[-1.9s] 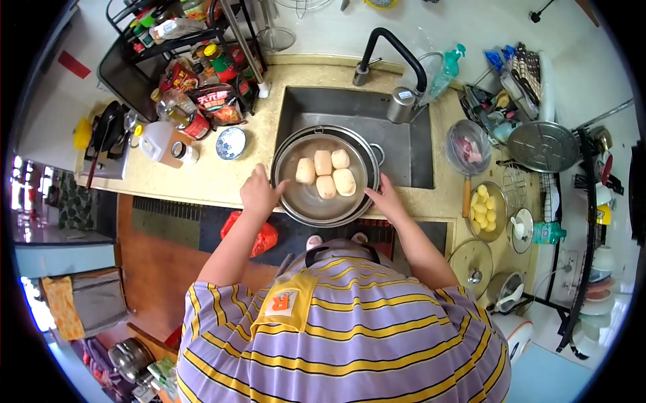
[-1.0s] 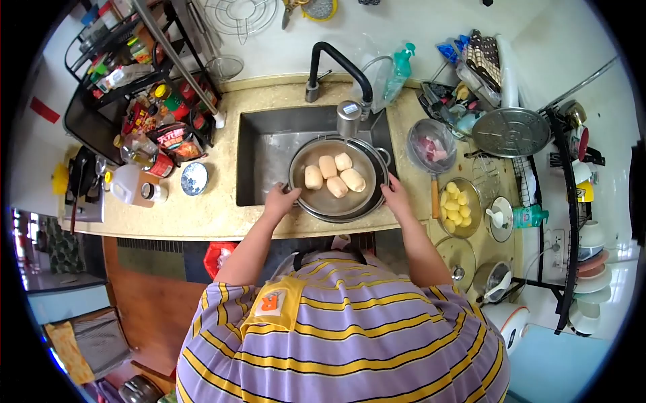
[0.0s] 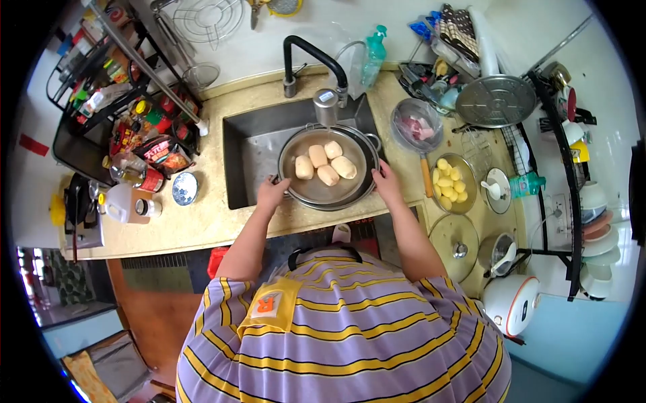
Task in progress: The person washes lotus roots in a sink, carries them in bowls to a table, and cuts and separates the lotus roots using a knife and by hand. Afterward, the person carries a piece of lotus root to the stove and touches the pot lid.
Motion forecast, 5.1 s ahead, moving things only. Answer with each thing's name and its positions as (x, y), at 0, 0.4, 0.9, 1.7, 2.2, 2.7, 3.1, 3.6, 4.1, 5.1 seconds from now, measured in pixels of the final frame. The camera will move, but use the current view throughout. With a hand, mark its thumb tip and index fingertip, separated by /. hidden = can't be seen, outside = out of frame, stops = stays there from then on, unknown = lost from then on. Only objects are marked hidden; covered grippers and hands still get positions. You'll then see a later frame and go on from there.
right hand: (373, 169)/(376, 158) (372, 170)/(376, 161) (372, 169)/(376, 161) (372, 169)/(376, 160) (372, 168)/(376, 160) (374, 158)/(381, 148) (374, 133)/(374, 123) (315, 54)/(308, 55) (312, 68)/(302, 69) (312, 68)/(303, 74)

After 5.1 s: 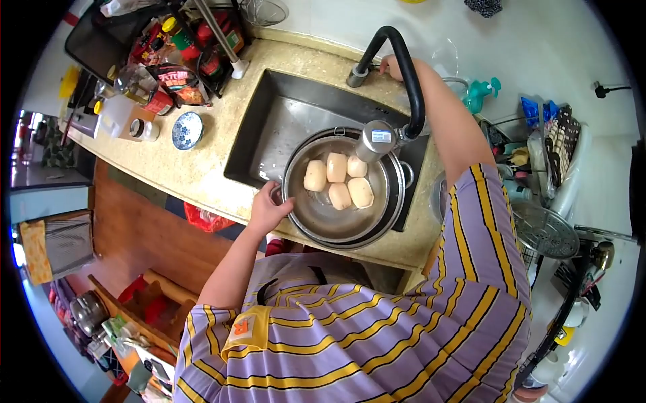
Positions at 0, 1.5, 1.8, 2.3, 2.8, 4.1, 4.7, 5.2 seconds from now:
large steel bowl: (336, 189) (315, 200) (255, 205) (198, 192) (190, 194) (173, 212) (177, 203) (136, 175)
steel steamer pot with handles: (343, 188) (322, 201) (262, 204) (205, 191) stops
peeled lotus root piece: (315, 175) (294, 184) (234, 193) (183, 182) (175, 185) (159, 207) (168, 225) (132, 202)
left hand: (293, 198)/(284, 191) (269, 209)/(261, 201) (213, 216)/(207, 210) (165, 197)/(162, 192) (173, 223)/(152, 211) (149, 244)/(138, 220) (155, 234)/(144, 211) (121, 213)/(118, 191)
right hand: (394, 71)/(380, 71) (375, 208)/(378, 201) (318, 209)/(321, 201) (255, 198)/(263, 198) (225, 179)/(232, 161) (223, 196)/(227, 179) (220, 192)/(226, 175) (179, 140)/(191, 145)

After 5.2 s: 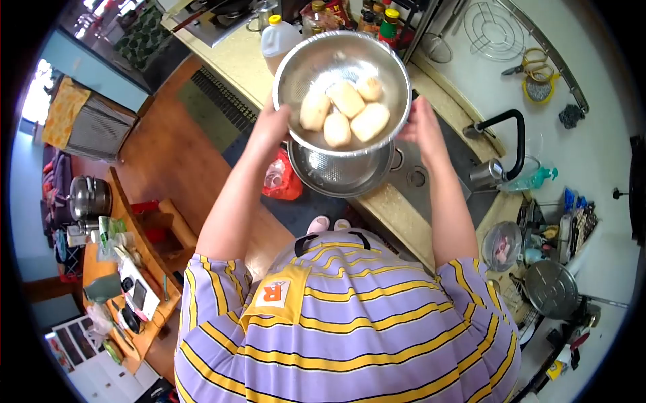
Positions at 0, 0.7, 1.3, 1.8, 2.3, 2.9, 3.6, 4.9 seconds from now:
large steel bowl: (341, 94) (304, 113) (359, 131) (377, 150) (386, 157) (388, 159) (384, 161) (430, 229)
steel steamer pot with handles: (341, 151) (352, 157) (434, 178) (441, 180) (446, 185) stops
peeled lotus root piece: (314, 111) (285, 131) (339, 146) (362, 165) (370, 172) (374, 174) (362, 171) (411, 224)
left hand: (289, 112)/(290, 94) (266, 132)/(263, 113) (320, 148)/(319, 127) (348, 168)/(340, 147) (358, 175)/(350, 156) (361, 177)/(354, 158) (349, 167)/(347, 153) (402, 218)/(410, 205)
right hand: (414, 100)/(405, 108) (392, 174)/(398, 166) (454, 213)/(458, 211) (449, 212)/(452, 212) (469, 193)/(475, 184) (485, 142)/(493, 128) (436, 195)/(432, 192) (463, 311)/(454, 305)

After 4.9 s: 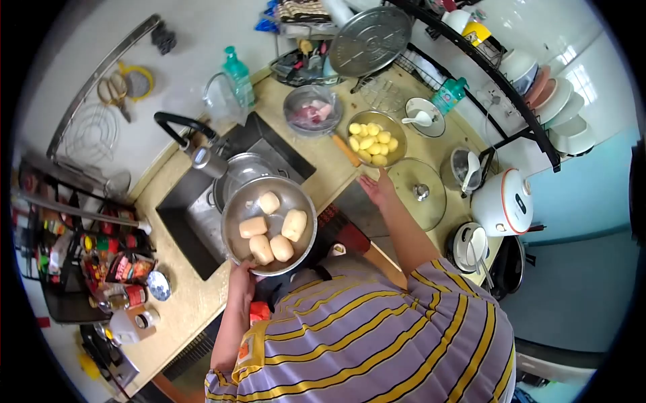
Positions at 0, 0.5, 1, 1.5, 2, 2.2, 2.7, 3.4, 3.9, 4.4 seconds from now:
large steel bowl: (268, 226) (294, 185) (367, 184) (440, 267) (483, 390) outside outside outside outside outside
steel bowl of peeled potatoes: (374, 139) (386, 144) (425, 261) (440, 364) outside outside outside outside outside outside
peeled lotus root piece: (261, 249) (285, 208) (347, 195) (419, 267) (480, 381) (489, 401) outside outside outside outside
left hand: (252, 264)/(244, 247) (273, 221)/(267, 208) (320, 199)/(325, 187) (407, 272)/(414, 253) (479, 382)/(482, 378) (490, 402)/(493, 398) outside outside outside outside
right hand: (378, 165)/(372, 170) (398, 164)/(396, 162) (425, 290)/(428, 280) (428, 384)/(434, 377) outside outside outside outside outside outside

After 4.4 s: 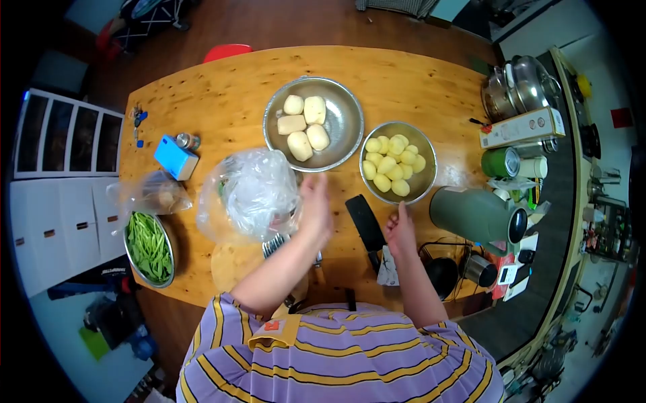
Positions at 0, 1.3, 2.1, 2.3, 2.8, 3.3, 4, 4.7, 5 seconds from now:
peeled lotus root piece: (300, 146) (260, 361) (132, 337) (131, 342) (151, 387) (152, 393) (149, 389) (149, 379) (151, 383)
black cleaver: (365, 226) (365, 225) (265, 293) (255, 300) hidden hidden hidden hidden hidden
left hand: (324, 173)/(313, 174) (275, 385)/(235, 344) (114, 343)/(135, 320) (112, 351)/(134, 321) (136, 399)/(143, 365) (132, 402)/(148, 374) (124, 379)/(145, 394) (120, 371)/(150, 383) (121, 372)/(153, 388)
right hand: (396, 203)/(394, 205) (368, 257)/(370, 237) (266, 317)/(263, 299) (246, 314)/(242, 296) (260, 309)/(254, 293) (267, 299)/(262, 285) (257, 300)/(251, 286) (256, 299)/(252, 285) (251, 298)/(246, 285)

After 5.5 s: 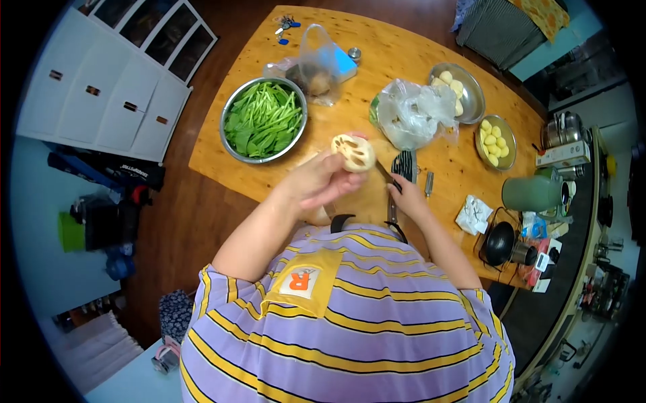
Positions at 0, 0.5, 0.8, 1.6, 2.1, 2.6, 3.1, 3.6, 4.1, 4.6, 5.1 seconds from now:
peeled lotus root piece: (353, 152) (353, 179) (352, 169) (350, 170) (348, 168) (344, 163) (349, 163) (349, 163) (349, 163) (346, 173) (350, 150)
black cleaver: (386, 174) (377, 164) (363, 173) (336, 162) (327, 150) (331, 145) (356, 136) (364, 148) (372, 143) (373, 133) (373, 133)
left hand: (330, 137)/(368, 138) (349, 175)/(355, 169) (346, 169)/(338, 167) (357, 178)/(349, 172) (356, 176)/(348, 171) (355, 173)/(344, 167) (364, 135)/(359, 127) (359, 137)/(354, 121) (357, 193)/(335, 164) (360, 188)/(338, 156) (377, 206)/(335, 128)
right hand: (389, 186)/(392, 174) (398, 204)/(398, 190) (391, 209)/(390, 194) (389, 185)/(390, 180) (376, 173)/(384, 175) (373, 170)/(383, 173) (374, 173)/(383, 176) (375, 180)/(382, 184) (396, 181)/(399, 168) (363, 164)/(361, 149) (370, 163)/(371, 154)

